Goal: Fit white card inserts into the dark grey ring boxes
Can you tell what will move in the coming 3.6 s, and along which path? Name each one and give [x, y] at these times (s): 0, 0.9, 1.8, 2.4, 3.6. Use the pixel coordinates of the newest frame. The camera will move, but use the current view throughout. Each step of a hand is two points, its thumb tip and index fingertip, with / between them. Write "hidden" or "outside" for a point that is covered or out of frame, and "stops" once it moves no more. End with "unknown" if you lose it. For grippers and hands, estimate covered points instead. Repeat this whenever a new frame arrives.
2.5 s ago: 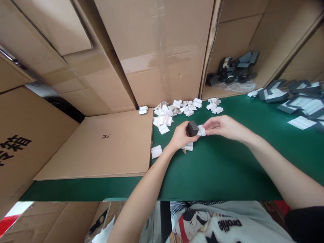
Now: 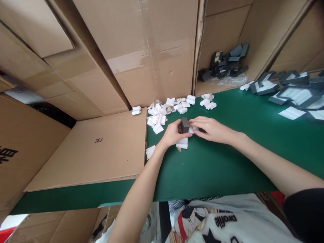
left hand: [193, 136]/[188, 125] [194, 136]/[188, 126] [194, 137]/[189, 127] [194, 136]/[190, 126] [189, 129]/[183, 113]
right hand: [195, 131]/[189, 132] [194, 125]/[190, 126] [193, 124]/[193, 127] [196, 123]/[196, 124] [193, 123]/[193, 123]

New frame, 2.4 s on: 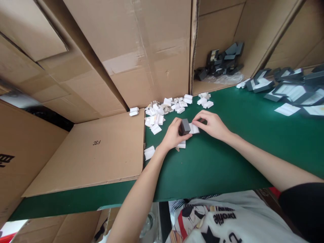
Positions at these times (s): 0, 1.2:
left hand: [192, 135]/[188, 126] [186, 128]/[181, 113]

